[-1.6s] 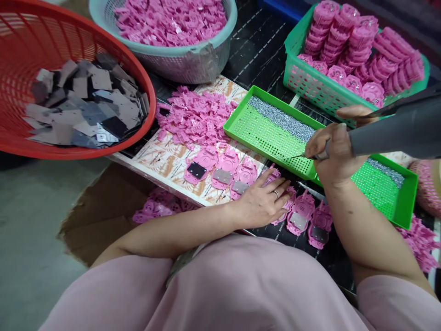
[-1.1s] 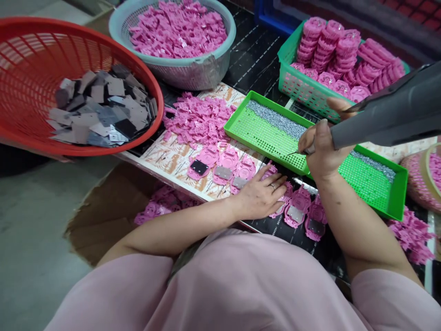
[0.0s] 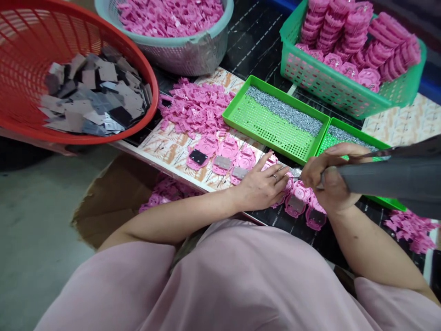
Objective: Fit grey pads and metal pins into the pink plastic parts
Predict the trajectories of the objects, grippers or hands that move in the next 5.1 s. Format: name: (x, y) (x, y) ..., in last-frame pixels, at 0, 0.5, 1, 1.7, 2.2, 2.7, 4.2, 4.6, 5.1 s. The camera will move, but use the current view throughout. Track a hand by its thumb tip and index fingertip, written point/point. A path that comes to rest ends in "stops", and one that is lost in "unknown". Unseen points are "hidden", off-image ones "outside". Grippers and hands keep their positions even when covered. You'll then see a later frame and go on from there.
grey electric screwdriver: (386, 175) (389, 105) (384, 102) (421, 193) (424, 167) (399, 111) hidden (436, 199) outside
left hand: (286, 190)/(288, 179) (286, 190)/(288, 179) (285, 190)/(288, 178) (298, 219)/(308, 192) stops
right hand: (327, 175)/(337, 154) (349, 96)/(359, 78) (334, 99)/(336, 92) (380, 178)/(398, 165) (425, 156)/outside (359, 102)/(362, 91) unknown

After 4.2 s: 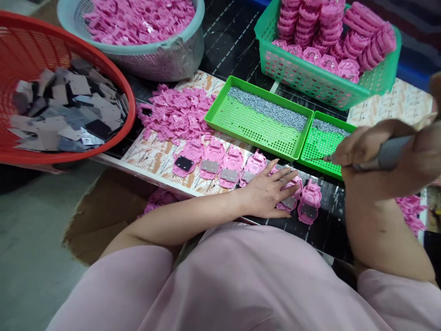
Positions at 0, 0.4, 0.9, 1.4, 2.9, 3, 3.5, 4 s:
grey electric screwdriver: hidden (404, 187) (408, 158) (370, 71) outside outside (426, 207) (408, 114)
left hand: (291, 216)/(298, 187) (291, 214)/(299, 186) (292, 215)/(299, 187) (300, 215)/(303, 186) (307, 202)/(308, 187) (307, 204)/(308, 189) (304, 224)/(313, 197) (305, 224)/(312, 199)

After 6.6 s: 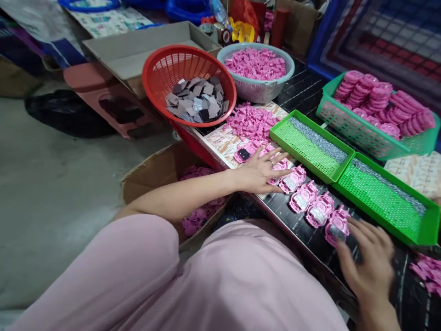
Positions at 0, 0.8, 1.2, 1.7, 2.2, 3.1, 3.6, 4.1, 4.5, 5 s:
stack of pink shells: hidden hidden hidden hidden hidden hidden hidden (265, 180) (274, 187) (274, 187)
left hand: (282, 192)/(293, 172) (189, 194)/(193, 185) (209, 169)/(212, 167) (243, 159)/(250, 152) (243, 163)/(249, 157) (242, 161)/(249, 156) (245, 159)/(251, 155) (247, 158)/(255, 153) (264, 178)/(276, 171) (261, 177)/(272, 170)

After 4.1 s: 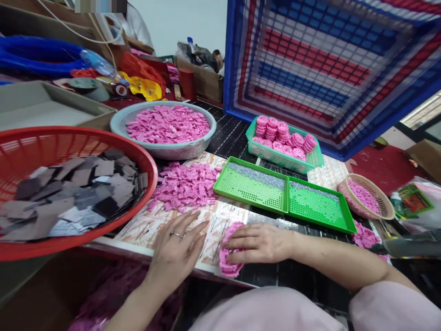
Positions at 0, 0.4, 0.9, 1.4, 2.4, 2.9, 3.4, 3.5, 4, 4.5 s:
stack of pink shells: (232, 250) (244, 250) (244, 250) (244, 250) (244, 250) (249, 248) (259, 244) (265, 243) (254, 242) (252, 243)
stack of pink shells: hidden hidden (300, 140) (296, 140) (314, 125) (290, 242) (289, 246) (290, 248) (296, 245) (306, 250)
left hand: (201, 236)/(209, 224) (231, 250)/(239, 234) (226, 249)/(236, 234) (224, 250)/(232, 234) (226, 246)/(235, 236) (253, 265)/(250, 233) (265, 260)/(269, 234) (271, 260)/(274, 233) (261, 257)/(264, 233) (260, 261)/(266, 239)
right hand: (244, 260)/(229, 259) (265, 267)/(246, 265) (299, 141)/(303, 135) (296, 144)/(298, 137) (312, 130)/(319, 122) (304, 257)/(299, 244) (292, 274)/(292, 258) (289, 267)/(292, 245) (297, 255)/(297, 239) (304, 262)/(306, 246)

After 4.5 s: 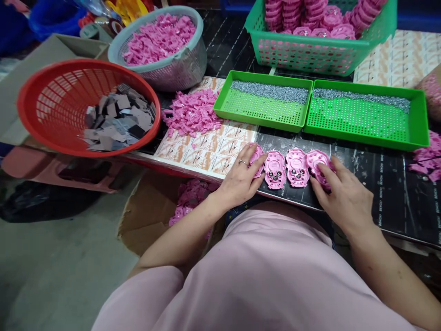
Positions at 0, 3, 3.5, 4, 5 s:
stack of pink shells: (256, 161) (239, 152) stops
stack of pink shells: (320, 168) hidden hidden hidden (353, 174)
bunch of grey pads: hidden (144, 114) (113, 110) (182, 115) (335, 169)
left hand: (263, 175)/(269, 156) (153, 130)/(154, 117) (116, 107)/(116, 107) (189, 117)/(185, 115) (355, 177)/(346, 178)

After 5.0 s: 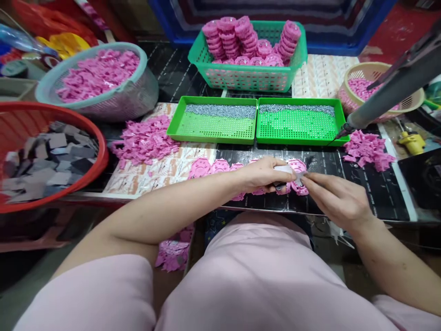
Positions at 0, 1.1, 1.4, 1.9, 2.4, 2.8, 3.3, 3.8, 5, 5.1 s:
bunch of grey pads: (283, 175) (282, 184) (272, 193) (269, 186) (261, 179) (266, 192) (232, 182) (243, 187) (214, 190) (215, 190)
grey square pad: hidden hidden (291, 185) (282, 179) (283, 176) (278, 187) hidden hidden (292, 192) (292, 192)
grey square pad: hidden hidden hidden hidden hidden hidden (264, 179) (253, 186) (239, 188) (239, 189)
left hand: (299, 178)/(293, 180) (298, 195)/(288, 195) (288, 197)/(282, 201) (281, 181)/(280, 190) (269, 182)/(273, 176) (268, 195)/(263, 195) (241, 180)/(248, 173) (242, 191)/(248, 160) (212, 186)/(222, 163) (211, 186)/(221, 163)
right hand: (311, 189)/(302, 181) (301, 189)/(294, 169) (300, 184)/(294, 184) (284, 177)/(287, 171) (297, 182)/(289, 176) (285, 193)/(276, 185) (273, 187)/(270, 182) (254, 188)/(248, 177) (247, 191)/(245, 188) (245, 193)/(242, 188)

